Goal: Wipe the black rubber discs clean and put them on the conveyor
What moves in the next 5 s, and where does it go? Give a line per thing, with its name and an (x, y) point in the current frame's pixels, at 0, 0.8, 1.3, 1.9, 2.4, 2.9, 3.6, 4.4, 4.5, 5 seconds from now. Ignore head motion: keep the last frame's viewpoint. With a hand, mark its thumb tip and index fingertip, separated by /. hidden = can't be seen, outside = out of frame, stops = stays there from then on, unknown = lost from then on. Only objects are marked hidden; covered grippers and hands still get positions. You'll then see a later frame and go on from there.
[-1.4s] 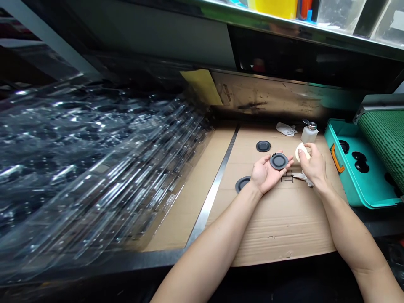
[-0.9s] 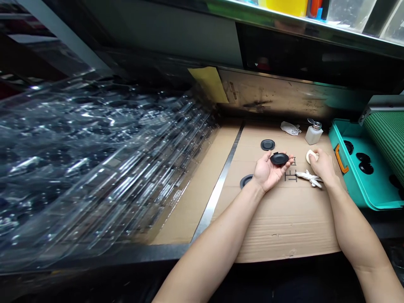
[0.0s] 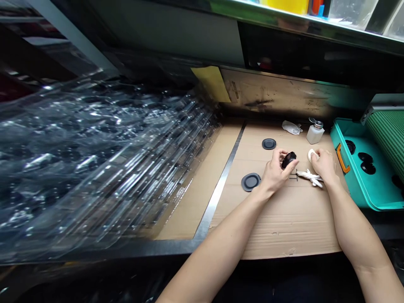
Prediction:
black rubber disc: (288, 160) (270, 146) (273, 141) (270, 141) (267, 141) stops
black rubber disc: hidden hidden hidden hidden outside (370, 141) (288, 155) (289, 155) (289, 157) (290, 159)
cream half-round sponge: (312, 155) (311, 156) (311, 155) (315, 155) hidden hidden (294, 154) (294, 149) stops
left hand: (296, 162)/(288, 154) (276, 140)/(268, 138) (279, 146)/(276, 139) (320, 126)/(316, 111) outside (384, 137)/(377, 136) (286, 150)/(289, 147) (286, 149)/(295, 147) (287, 149)/(296, 147) (289, 151)/(298, 151)

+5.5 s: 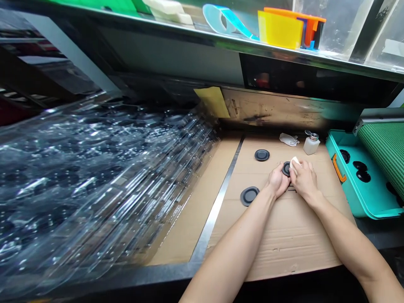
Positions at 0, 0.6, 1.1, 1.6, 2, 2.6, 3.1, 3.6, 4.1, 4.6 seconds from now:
cream half-round sponge: (294, 162) (297, 170) (291, 175) (287, 176) (288, 172) (290, 169) (308, 164) (312, 166) (317, 168) (317, 168)
pick tool wrapped in white cloth: (313, 196) (313, 196) (313, 196) (313, 196) (313, 196) (313, 196) (313, 196) (302, 170) (292, 183) (300, 172)
left hand: (282, 165)/(292, 162) (279, 163)/(288, 162) (283, 164)/(292, 163) (283, 165)/(292, 165) (282, 165)/(292, 165) (282, 166)/(291, 163) (280, 163)/(289, 164) (278, 163)/(288, 161) (277, 162)/(290, 164) (274, 162)/(291, 169)
right hand: (289, 175)/(287, 168) (291, 178)/(296, 166) (290, 171)/(289, 172) (291, 174)/(288, 172) (289, 171)/(290, 166) (290, 170)/(293, 165) (309, 163)/(313, 158) (298, 170)/(298, 172) (287, 183)/(285, 185) (297, 170)/(295, 167)

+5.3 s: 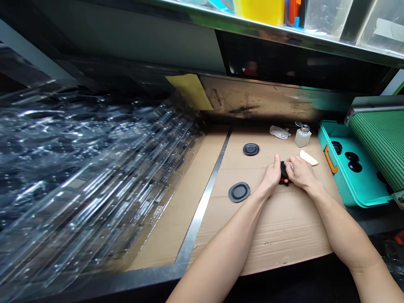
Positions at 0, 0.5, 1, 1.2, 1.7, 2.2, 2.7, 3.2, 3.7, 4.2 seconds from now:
black rubber disc: (281, 169) (285, 172) (285, 170) (286, 173) (285, 173) (276, 166) (274, 164) (279, 159) (274, 160) (284, 162)
cream half-round sponge: (309, 157) (309, 157) (309, 157) (309, 157) (309, 157) (309, 157) (304, 157) (275, 165) (292, 155) (304, 155)
pick tool wrapped in white cloth: (289, 165) (291, 166) (292, 163) (292, 166) (292, 166) (294, 164) (305, 174) stops
right hand: (287, 164)/(287, 164) (288, 165)/(287, 166) (287, 164)/(286, 165) (288, 164)/(286, 165) (288, 165)/(286, 166) (293, 164)/(291, 165) (302, 160)/(304, 156) (274, 170)/(273, 162) (289, 162)/(288, 157) (301, 157)/(303, 153)

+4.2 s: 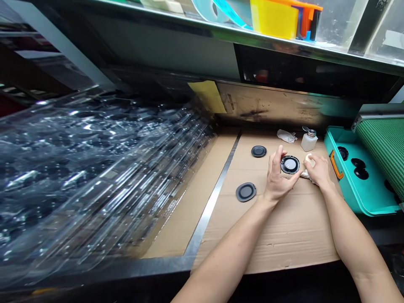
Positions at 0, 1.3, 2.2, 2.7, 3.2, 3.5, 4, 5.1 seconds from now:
black rubber disc: (290, 165) (248, 190) (240, 192) stops
black rubber disc: hidden hidden outside (396, 152) (340, 155) (285, 164) (278, 161) (284, 163)
cream half-round sponge: (309, 159) (312, 160) hidden hidden hidden (319, 150) (282, 160) (280, 167)
left hand: (301, 171)/(281, 147) (249, 180)/(245, 184) (363, 166)/(361, 150) unknown

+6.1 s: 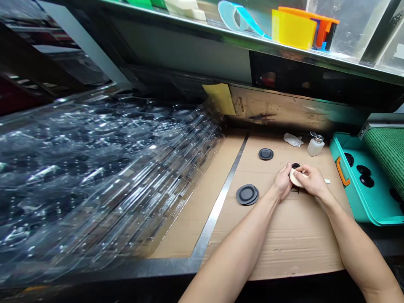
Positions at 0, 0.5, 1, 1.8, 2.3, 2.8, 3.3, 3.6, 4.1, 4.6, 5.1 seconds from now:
black rubber disc: (295, 169) (295, 172) (294, 170) (290, 171) (290, 174) (293, 172) (289, 168) (285, 167) (294, 175) (297, 180) (299, 181)
cream half-round sponge: (295, 178) (301, 179) (293, 178) (293, 171) (292, 170) (316, 162) (321, 167) (326, 166) stops
pick tool wrapped in white cloth: (327, 181) (327, 181) (327, 181) (327, 181) (327, 181) (327, 181) (327, 181) (313, 183) (307, 173) (303, 175) (303, 176)
left hand: (291, 163)/(299, 164) (289, 163)/(298, 165) (289, 164)/(298, 166) (286, 164)/(296, 164) (287, 165)/(297, 165) (284, 164)/(295, 164) (281, 162)/(291, 162) (274, 159)/(291, 162) (287, 163)/(300, 171) (293, 164)/(300, 184) (297, 166)/(300, 187)
right hand: (297, 173)/(296, 174) (299, 175)/(297, 175) (296, 173)/(294, 172) (297, 168)/(301, 166) (296, 167)/(300, 163) (318, 161)/(321, 158) (318, 164)/(318, 165) (308, 186)/(309, 183) (303, 170)/(300, 171) (299, 173)/(298, 176) (300, 175)/(300, 179)

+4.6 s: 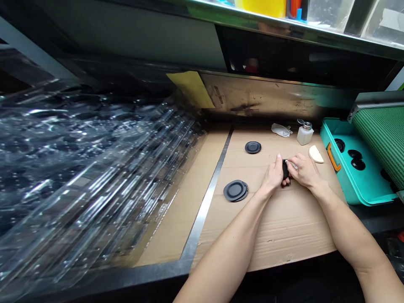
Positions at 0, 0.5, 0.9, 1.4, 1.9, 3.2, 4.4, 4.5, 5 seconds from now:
pick tool wrapped in white cloth: (292, 164) (293, 165) (294, 164) (293, 165) (294, 163) (299, 162) stops
left hand: (281, 153)/(291, 173) (286, 156)/(290, 177) (287, 157)/(290, 179) (286, 156)/(290, 179) (286, 157)/(291, 180) (274, 159)/(291, 162) (301, 170)/(284, 147) (304, 173)/(284, 145) (299, 168)/(295, 166)
right hand: (288, 163)/(288, 165) (290, 164)/(290, 168) (290, 164)/(291, 169) (290, 164)/(291, 169) (290, 163)/(291, 169) (297, 159)/(295, 160) stops

